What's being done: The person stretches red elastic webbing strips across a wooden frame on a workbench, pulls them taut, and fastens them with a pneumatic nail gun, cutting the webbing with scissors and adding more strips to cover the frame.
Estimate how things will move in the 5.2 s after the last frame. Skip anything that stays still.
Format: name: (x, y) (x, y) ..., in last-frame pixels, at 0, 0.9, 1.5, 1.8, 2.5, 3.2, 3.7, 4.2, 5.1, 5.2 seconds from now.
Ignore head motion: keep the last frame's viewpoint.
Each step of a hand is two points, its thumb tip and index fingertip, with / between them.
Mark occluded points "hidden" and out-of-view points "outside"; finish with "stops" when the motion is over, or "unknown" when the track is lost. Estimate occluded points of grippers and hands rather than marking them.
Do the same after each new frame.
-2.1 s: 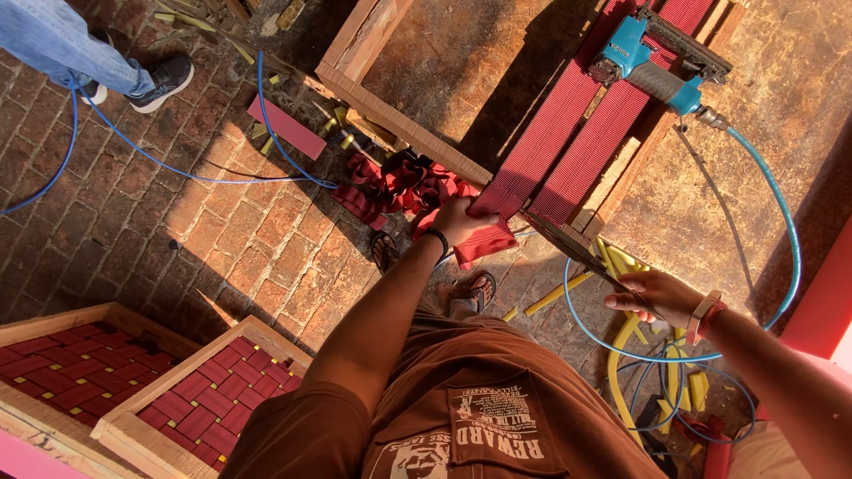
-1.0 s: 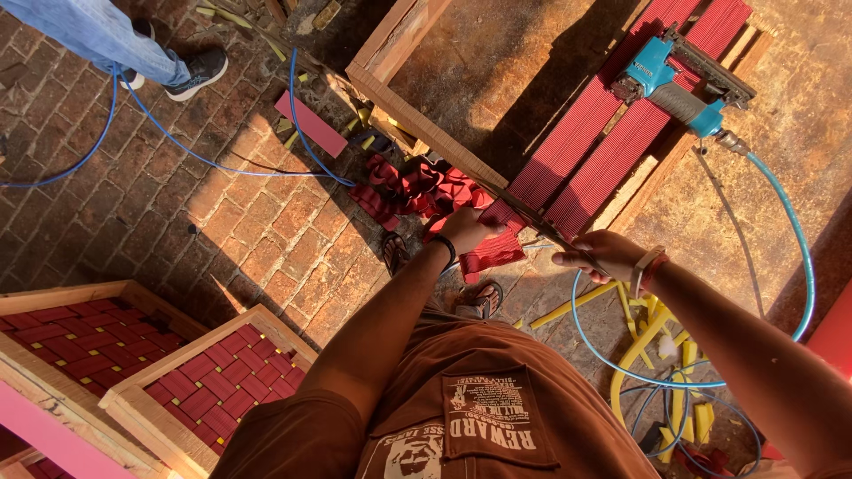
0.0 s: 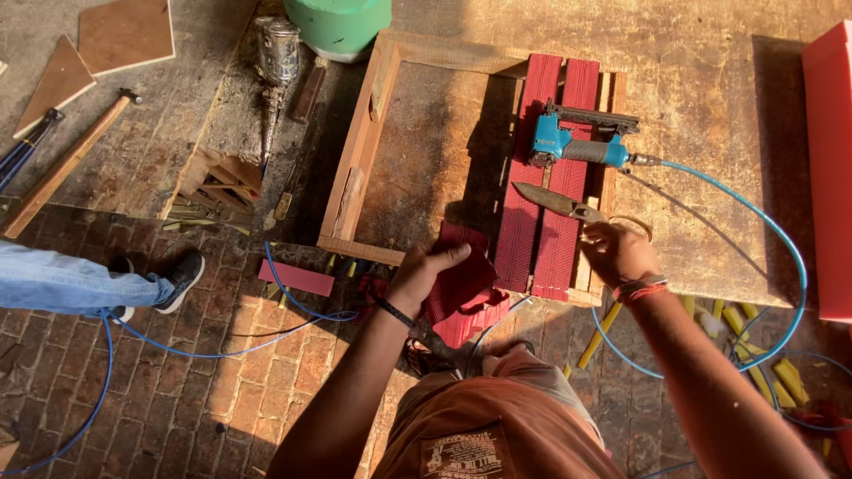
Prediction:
blue pneumatic nail gun: (579, 140) (579, 140) (579, 140) (579, 140) (579, 140) (579, 140) (580, 152) (564, 56) (536, 62) (533, 62)
red elastic webbing strip: (477, 309) (465, 107) (474, 184) (465, 167) (468, 158) (477, 169) (485, 169) stops
red elastic webbing strip: (459, 266) (418, 138) (427, 176) (430, 172) (430, 155) stops
left hand: (467, 248)/(470, 254) outside (458, 71)/(453, 82) (454, 96)/(434, 84) (491, 109)/(494, 87) (500, 97)/(499, 99) (508, 87)/(507, 90) (508, 81)/(511, 83) (506, 83)/(505, 81) (503, 80)/(505, 78)
right hand: (577, 253)/(578, 240) (439, 109)/(430, 112) (472, 99)/(487, 91) (495, 114)/(509, 100) (504, 110)/(512, 88) (524, 125)/(532, 112) (566, 207)/(572, 156) (552, 97)/(558, 101) (526, 95)/(529, 101) (524, 93)/(527, 98)

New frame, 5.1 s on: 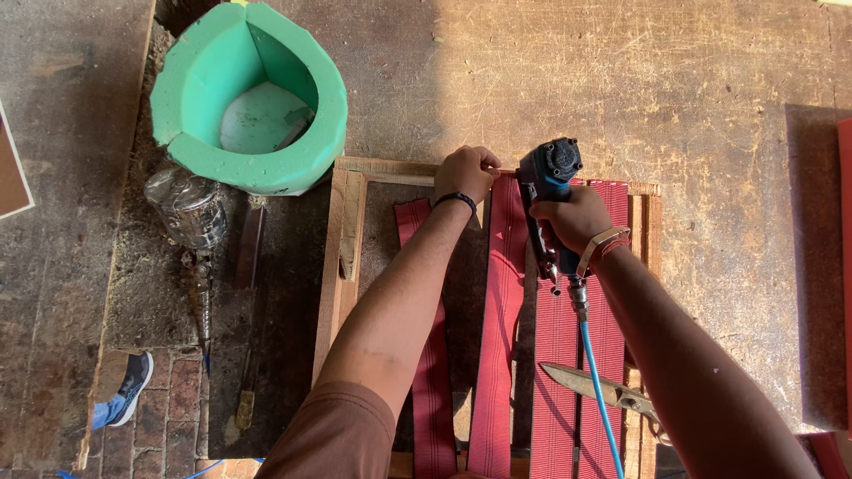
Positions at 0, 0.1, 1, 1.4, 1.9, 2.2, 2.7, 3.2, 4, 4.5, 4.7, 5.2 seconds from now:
blue pneumatic nail gun: (554, 202) (550, 203) (600, 218) (599, 231) (599, 231) (599, 231) (600, 220) (528, 192) (496, 200) (479, 197) (481, 194) (506, 204)
red elastic webbing strip: (431, 353) (431, 353) (429, 341) (438, 361) (431, 375) (436, 351) (445, 324) stops
left hand: (496, 173)/(495, 168) (493, 169)/(494, 164) (426, 238)/(422, 207) (456, 235)/(459, 223) (455, 237)/(456, 223) (450, 204)/(453, 207) (461, 169)/(459, 167) (461, 167)/(463, 172) (454, 166)/(459, 161) (441, 147)/(443, 142) stops
right hand: (533, 213)/(536, 219) (529, 211)/(534, 216) (570, 238)/(605, 196) (490, 236)/(497, 229) (473, 240)/(472, 222) (496, 232)/(507, 216) (569, 246)/(620, 211) (510, 205)/(514, 210) (483, 216)/(486, 217) (467, 209)/(474, 217) (469, 207)/(476, 216) (490, 218)/(495, 227)

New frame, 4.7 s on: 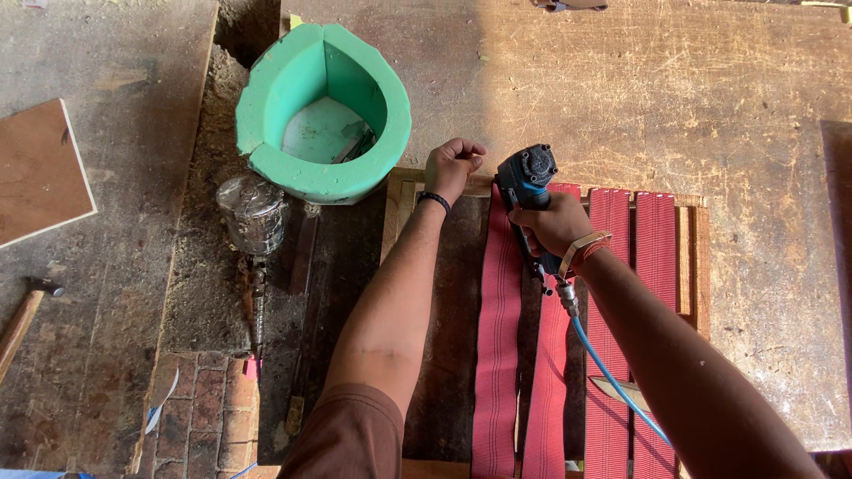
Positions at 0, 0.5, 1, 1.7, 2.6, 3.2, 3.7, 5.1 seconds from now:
blue pneumatic nail gun: (534, 204) (560, 214) (564, 205) (653, 284) stops
red elastic webbing strip: (551, 339) (551, 339) (551, 339) (559, 354) (561, 342) (567, 390) (552, 365) (546, 317)
left hand: (480, 158)/(483, 153) (480, 160)/(484, 156) (481, 161)/(483, 158) (559, 311)/(529, 275) (547, 314)/(558, 330) (549, 415)/(556, 439) (537, 425)/(535, 448) (537, 434)/(531, 453)
right hand: (516, 217)/(523, 226) (539, 227)/(543, 237) (543, 221)/(549, 221) (623, 307)/(645, 269) (572, 449)/(576, 381) (554, 436)/(571, 368) (553, 436)/(576, 369) (558, 442)/(574, 374)

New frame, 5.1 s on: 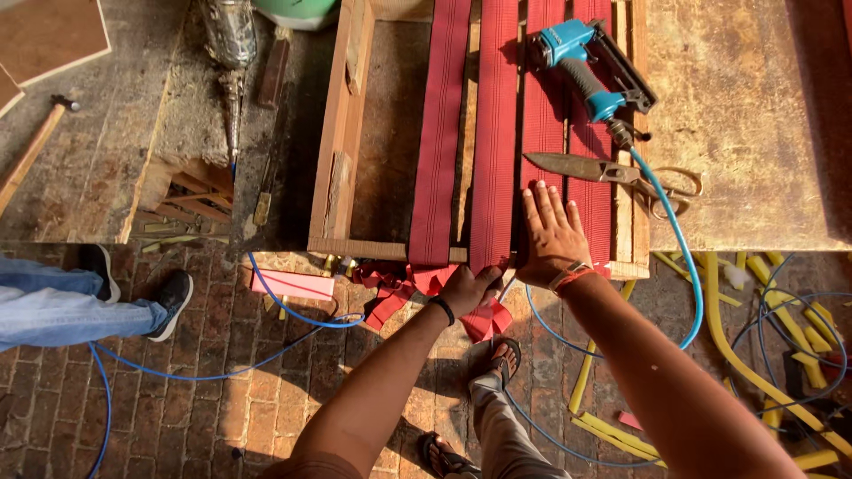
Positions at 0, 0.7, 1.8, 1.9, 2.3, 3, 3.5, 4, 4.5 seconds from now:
blue pneumatic nail gun: (588, 69) (592, 44) (529, 325) (526, 322) (511, 315) (550, 191) stops
red elastic webbing strip: (495, 126) (500, 135) (504, 170) (505, 172) (508, 171) (483, 125) stops
red elastic webbing strip: (438, 126) (438, 126) (438, 126) (438, 126) (438, 126) (445, 131) (455, 148) (455, 136) (448, 128)
left hand: (500, 269)/(496, 292) (511, 289)/(506, 308) (515, 306)/(507, 330) (514, 309)/(505, 330) (506, 314)/(499, 322) (451, 272)/(453, 272) (453, 131)/(443, 146) (466, 149)/(484, 155) (462, 248)/(471, 267)
right hand: (517, 265)/(528, 189) (588, 98)/(605, 70) (516, 346)/(523, 359) (515, 345)/(523, 355) (502, 343)/(514, 356) (534, 229)/(544, 191) (475, 271)/(495, 211) (472, 258)/(490, 194) (472, 249)/(488, 187)

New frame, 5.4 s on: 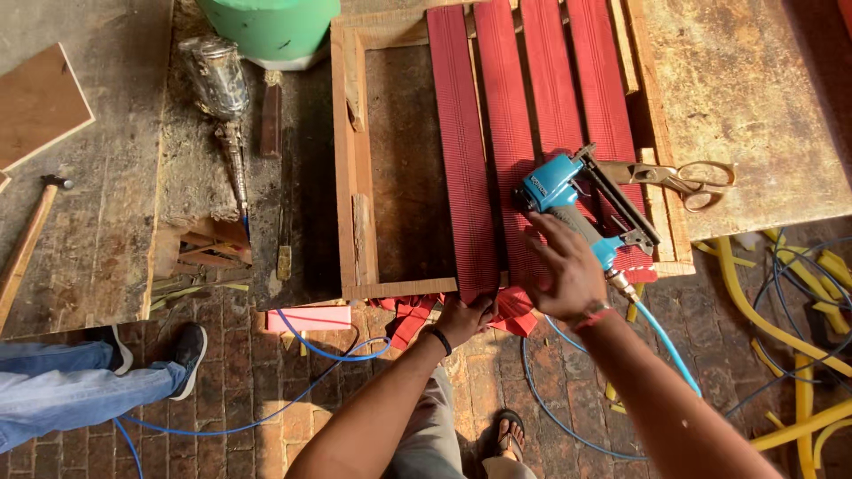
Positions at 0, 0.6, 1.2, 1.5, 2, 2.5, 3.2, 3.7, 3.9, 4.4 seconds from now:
metal scissors: (655, 174) (655, 174) (655, 174) (655, 174) (655, 174) (655, 174) (655, 174) (655, 174) (655, 174) (628, 172)
blue pneumatic nail gun: (583, 204) (528, 313) (517, 329) (499, 333) (481, 325) (531, 335) (644, 273) (590, 75) (601, 82) (582, 88)
red elastic webbing strip: (463, 153) (465, 178) (463, 193) (465, 199) (463, 192) (455, 192) (465, 158) (467, 137) (469, 159) (463, 184)
left hand: (491, 300)/(494, 307) (496, 306)/(495, 324) (495, 304)/(495, 319) (498, 311)/(490, 328) (495, 317)/(494, 316) (496, 304)/(499, 317) (476, 332)/(460, 336) (506, 296)/(496, 295) (529, 310)/(498, 300) (527, 303)/(516, 316)
right hand: (526, 267)/(532, 217) (522, 335)/(537, 334) (503, 352)/(512, 363) (483, 349)/(498, 357) (465, 347)/(483, 357) (506, 353)/(512, 352) (635, 311)/(652, 255) (594, 96)/(579, 70) (640, 121)/(632, 105) (686, 192)/(682, 177)

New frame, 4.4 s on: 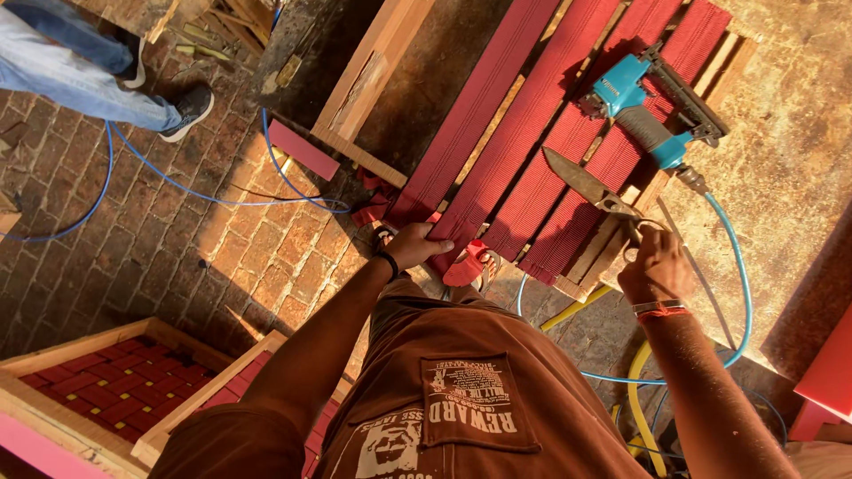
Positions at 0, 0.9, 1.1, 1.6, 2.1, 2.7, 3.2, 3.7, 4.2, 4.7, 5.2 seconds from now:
metal scissors: (612, 202) (501, 254) (497, 255) (482, 240) (490, 248) (456, 227) (432, 217) (426, 206) (584, 143) (587, 133) (584, 108)
red elastic webbing strip: (527, 120) (516, 114) (514, 118) (528, 95) (528, 86) stops
red elastic webbing strip: (473, 113) (473, 113) (473, 113) (473, 113) (466, 86) (467, 82) (475, 67) (482, 54) stops
loose bunch of red webbing: (373, 206) (373, 206) (373, 206) (373, 206) (373, 206) (373, 206) (373, 206) (393, 219) (306, 64) outside (436, 111)
left hand: (452, 243)/(439, 248) (445, 242)/(439, 244) (446, 242)/(442, 241) (447, 241)/(431, 243) (410, 231)/(405, 232) (402, 220)/(398, 228) (401, 220)/(391, 222) (362, 216)/(360, 211) outside outside outside
right hand: (637, 249)/(647, 236) (522, 295)/(527, 290) (516, 295)/(530, 294) (495, 276)/(507, 276) (517, 287)/(520, 277) (475, 260)/(484, 258) (449, 249)/(468, 253) (455, 243)/(466, 248) (573, 189)/(588, 194) (559, 177)/(572, 178) outside/(491, 0)

